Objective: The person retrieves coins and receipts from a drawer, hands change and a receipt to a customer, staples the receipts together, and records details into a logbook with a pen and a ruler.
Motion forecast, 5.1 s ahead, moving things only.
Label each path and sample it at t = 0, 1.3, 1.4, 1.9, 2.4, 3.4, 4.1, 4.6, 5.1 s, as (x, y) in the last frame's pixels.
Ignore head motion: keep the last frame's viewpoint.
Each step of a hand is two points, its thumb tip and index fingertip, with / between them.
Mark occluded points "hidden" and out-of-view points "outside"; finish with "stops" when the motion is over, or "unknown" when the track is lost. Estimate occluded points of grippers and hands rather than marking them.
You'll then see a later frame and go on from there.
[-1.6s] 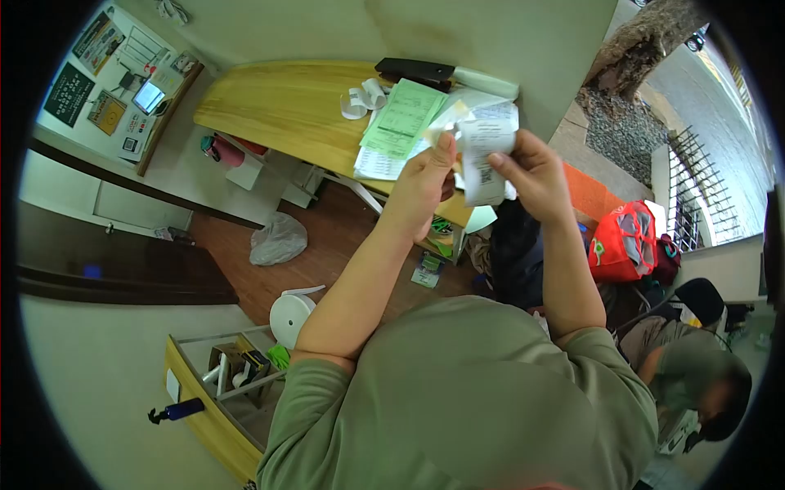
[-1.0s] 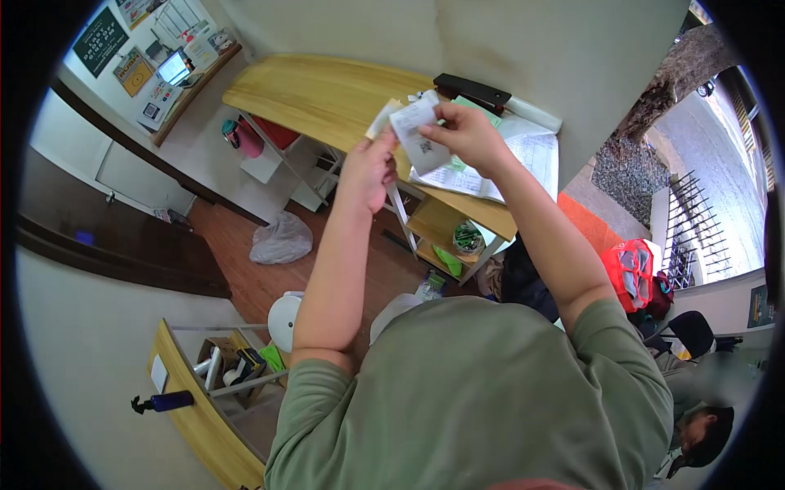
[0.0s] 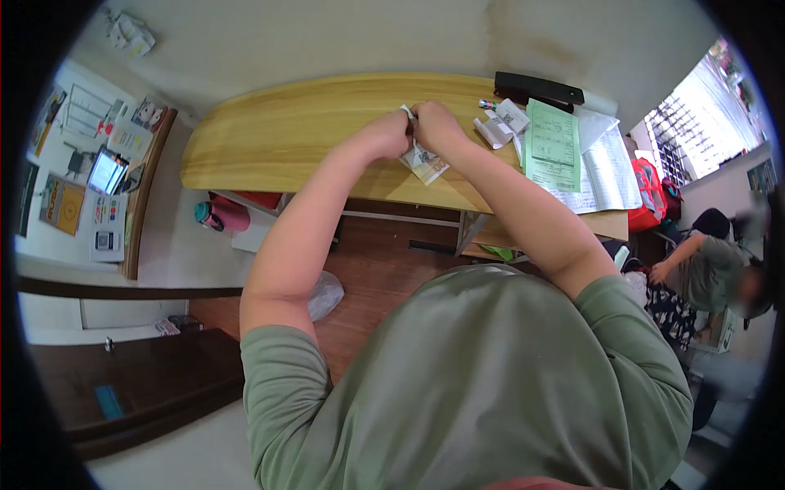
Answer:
white QR receipt: (415, 147) (425, 124) (424, 125) (421, 124) (417, 125) (418, 132) (408, 116) (331, 111) (380, 98)
yellow banknote: (426, 164) (426, 164) (426, 164) (426, 164) (426, 164) (426, 164) (426, 164) (426, 164) (409, 131)
coins: (408, 126) (422, 127) (418, 128) (418, 128) (408, 133) (426, 120) hidden hidden hidden
left hand: (406, 140)/(406, 128) (418, 136)/(428, 115) (407, 132)/(414, 111) (403, 137)/(401, 126) (399, 147)/(399, 130) (404, 117)/(395, 108) (400, 111)/(384, 107) (325, 106)/(327, 98) (387, 119)/(376, 116)
right hand: (412, 125)/(412, 117) (454, 155)/(456, 150) (455, 145)/(455, 140) (436, 127)/(437, 118) (417, 142)/(418, 121) (416, 88)/(409, 109) (419, 106)/(425, 114) (386, 153)/(395, 144) (386, 158)/(396, 146)

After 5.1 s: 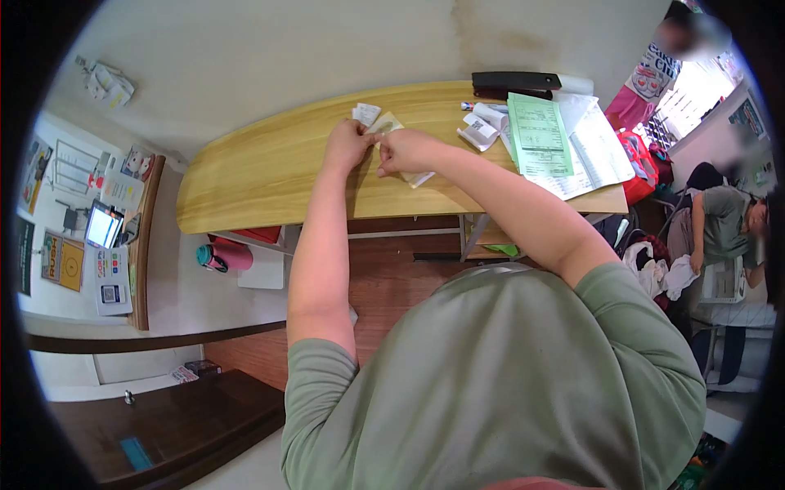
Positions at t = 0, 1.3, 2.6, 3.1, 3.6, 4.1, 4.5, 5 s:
white QR receipt: (364, 116) (703, 139) (711, 129) (722, 120) (712, 110) (703, 102) (686, 115) (686, 115)
yellow banknote: (399, 145) (710, 148) (678, 138) (675, 118) (659, 116) (658, 108) stops
left hand: (374, 136)/(363, 135) (711, 144)/(712, 125) (677, 128)/(672, 120) (680, 79)/(678, 74) (657, 54)/(664, 52) (658, 54)/(661, 52) (656, 52)/(659, 50) (650, 53)/(655, 51)
right hand: (381, 174)/(388, 161) (715, 136)/(707, 133) (687, 131)/(682, 129) (684, 118)/(682, 120) (669, 113)/(668, 114) (662, 107)/(663, 111) (657, 91)/(658, 95) (629, 98)/(630, 98)

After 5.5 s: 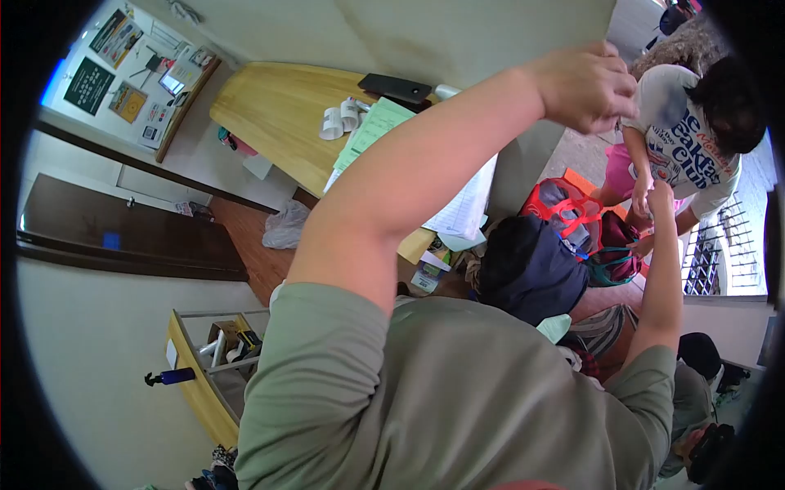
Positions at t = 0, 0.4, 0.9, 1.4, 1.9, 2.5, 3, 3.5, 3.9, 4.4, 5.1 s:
curled white QR receipt: (331, 124) (331, 124) (350, 117) (297, 121) (305, 160) (398, 160) (401, 169) (400, 223) (384, 199) (430, 165) (390, 186)
curled white QR receipt: (350, 115) (350, 115) (339, 120) hidden hidden (346, 123) (311, 208) (322, 184) (337, 202) (359, 230) (358, 236)
green paper form: hidden hidden hidden hidden hidden (346, 150) hidden hidden hidden (376, 159) (358, 153)
green paper form: (374, 131) (374, 131) (374, 131) (374, 131) (374, 131) (381, 151) (395, 126) (361, 155) (382, 201) (397, 210) (390, 195)
left hand: (612, 117)/(633, 119) (314, 121)/(303, 123) (345, 128)/(332, 114) (288, 123)/(290, 120) (295, 153)/(300, 140) (343, 134)/(340, 106) (312, 180)/(332, 176) (343, 151)/(357, 135) (364, 188)/(382, 167) (372, 185)/(389, 171) (356, 177)/(369, 166)
right hand: (652, 187)/(654, 182) (639, 206)/(642, 202) (376, 148)/(398, 128) (381, 163)/(408, 125) (297, 148)/(314, 139) (390, 139)/(402, 125) (430, 155)/(446, 151) (414, 217)/(424, 206) (410, 177)/(425, 167) (434, 181)/(444, 165) (391, 224)/(403, 206)

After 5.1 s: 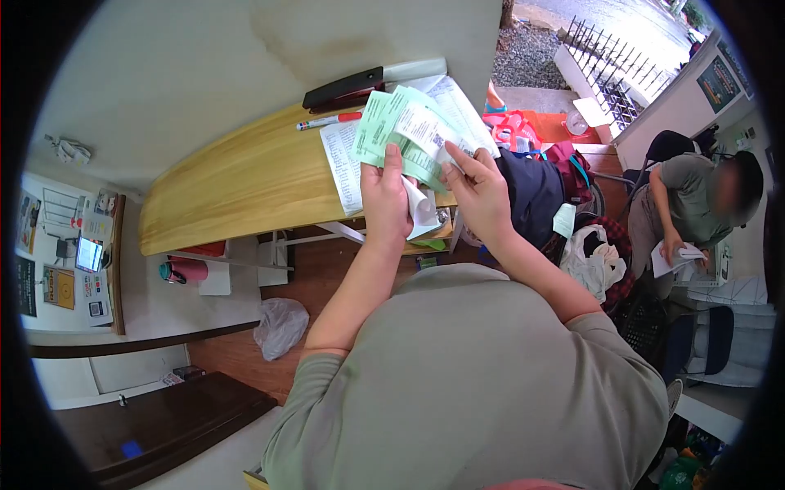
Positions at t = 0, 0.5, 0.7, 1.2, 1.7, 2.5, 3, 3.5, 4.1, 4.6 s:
curled white QR receipt: (429, 132) (447, 162) (460, 164) (473, 149) (432, 163) (337, 159) (302, 163) (333, 156) (409, 134) (415, 127)
curled white QR receipt: (420, 206) (418, 211) (412, 209) (372, 189) (383, 218) (299, 212) (270, 208) (294, 207) hidden hidden
green paper form: (374, 129) (398, 137) (403, 139) (377, 146) (399, 188) (317, 188) (283, 192) (302, 185) (380, 128) (384, 118)
green paper form: (427, 147) (439, 147) (443, 161) (448, 148) (392, 143) (270, 162) (240, 171) (267, 151) (375, 106) (374, 97)
black and red stapler: (343, 89) (343, 89) (343, 89) (343, 89) (343, 89) (343, 89) (342, 93) (422, 42) (484, 47) (466, 41)
left hand: (391, 145)/(393, 133) (433, 154)/(425, 136) (414, 147)/(416, 143) (359, 133)/(342, 107) (396, 164)/(393, 154) (307, 165)/(305, 154) (274, 167)/(276, 162) (306, 159)/(305, 151) (394, 133)/(387, 122) (399, 122)/(391, 110)
right hand: (446, 168)/(446, 146) (462, 143)/(479, 128) (458, 141)/(456, 135) (479, 125)/(473, 122) (430, 151)/(424, 141) (322, 142)/(329, 137) (344, 102)/(339, 82) (462, 25)/(411, 33) (518, 41)/(473, 30) (447, 46)/(440, 41)

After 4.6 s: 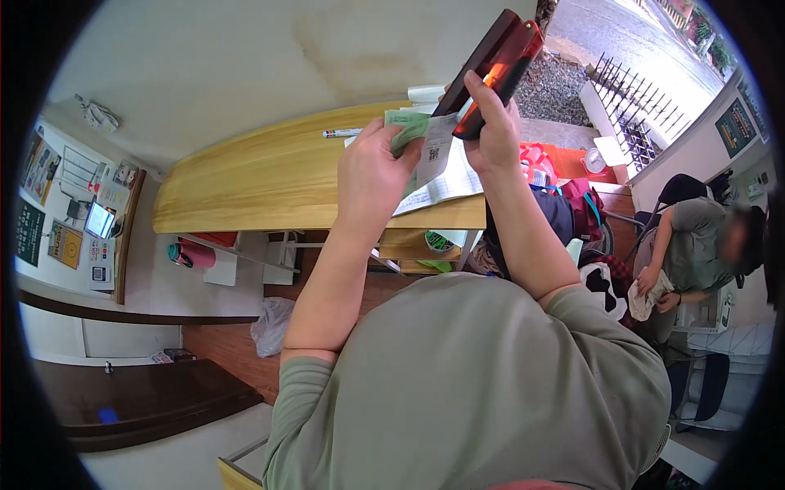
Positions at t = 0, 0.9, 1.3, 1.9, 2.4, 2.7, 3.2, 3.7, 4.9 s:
curled white QR receipt: (435, 149) (336, 174) (349, 150) (303, 132) (303, 138) (296, 143) (305, 148) stops
curled white QR receipt: hidden hidden (301, 213) (296, 185) (294, 200) (327, 191) (364, 155) (369, 178) (418, 168)
green paper form: (407, 137) (305, 197) (326, 179) (299, 151) (295, 158) (291, 162) (299, 164) stops
green paper form: (400, 118) (285, 166) (309, 141) (378, 181) (353, 244) (387, 238) (414, 212) (427, 239) (394, 160)
black and red stapler: (491, 73) (362, 99) (369, 105) stops
left hand: (420, 143)/(414, 131) (298, 187)/(295, 172) (309, 162)/(310, 151) (275, 146)/(285, 143) (273, 154)/(281, 150) (273, 152)/(275, 150) (350, 157)/(358, 155) (368, 170)/(360, 142) (398, 166)/(364, 143)
right hand: (473, 76)/(467, 71) (352, 118)/(366, 86) (333, 126)/(334, 134) (344, 175)/(354, 174) (315, 204)/(321, 198) (350, 186)/(352, 180) (383, 157)/(382, 159) (396, 190)/(398, 186) (420, 157)/(419, 151)

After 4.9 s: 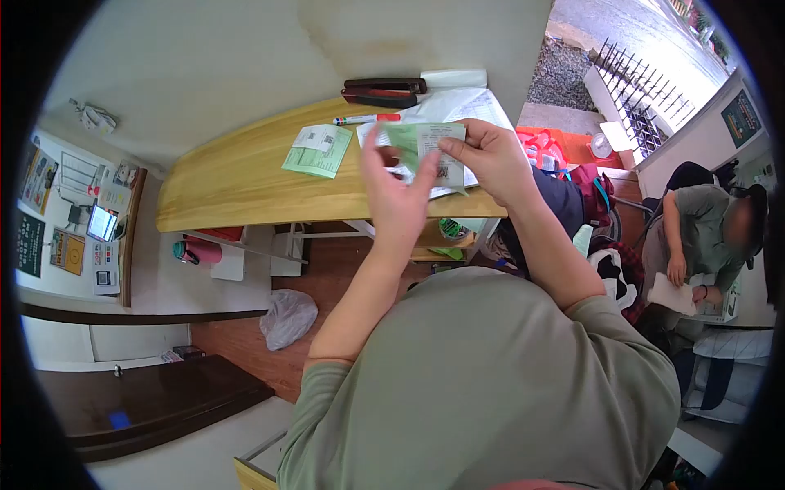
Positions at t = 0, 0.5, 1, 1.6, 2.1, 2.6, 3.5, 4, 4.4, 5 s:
curled white QR receipt: (442, 156) (435, 163) (336, 180) (411, 142) (411, 161) (296, 178) (271, 176) stops
green paper form: (413, 147) (405, 180) (316, 204) (382, 159) (381, 183) (281, 197) (261, 192) stops
black and red stapler: (384, 92) (384, 92) (375, 92) (438, 63) (418, 66) (342, 87) (353, 91) stops
red-capped marker: (368, 119) (368, 119) (368, 119) (368, 119) (368, 119) (368, 119) (370, 116) (339, 116) (324, 121) (324, 121)
open logbook: (460, 135) (460, 135) (460, 135) (460, 135) (460, 135) (460, 135) (460, 135) (460, 135) (402, 146) (385, 158)
left hand: (421, 153)/(384, 130) (410, 152)/(403, 138) (311, 171)/(307, 163) (393, 125)/(383, 122) (389, 143)/(380, 140) (271, 175)/(273, 172) (363, 125)/(368, 108) (329, 114)/(332, 111) (329, 139)/(333, 131) (332, 183)/(335, 174)
right hand: (443, 144)/(440, 137) (430, 141)/(431, 139) (381, 101)/(383, 81) (443, 45)/(428, 49) (408, 45)/(395, 55) (330, 108)/(342, 82) (434, 110)/(433, 101) (401, 75)/(404, 66) (390, 214)/(385, 185) (419, 171)/(428, 166)

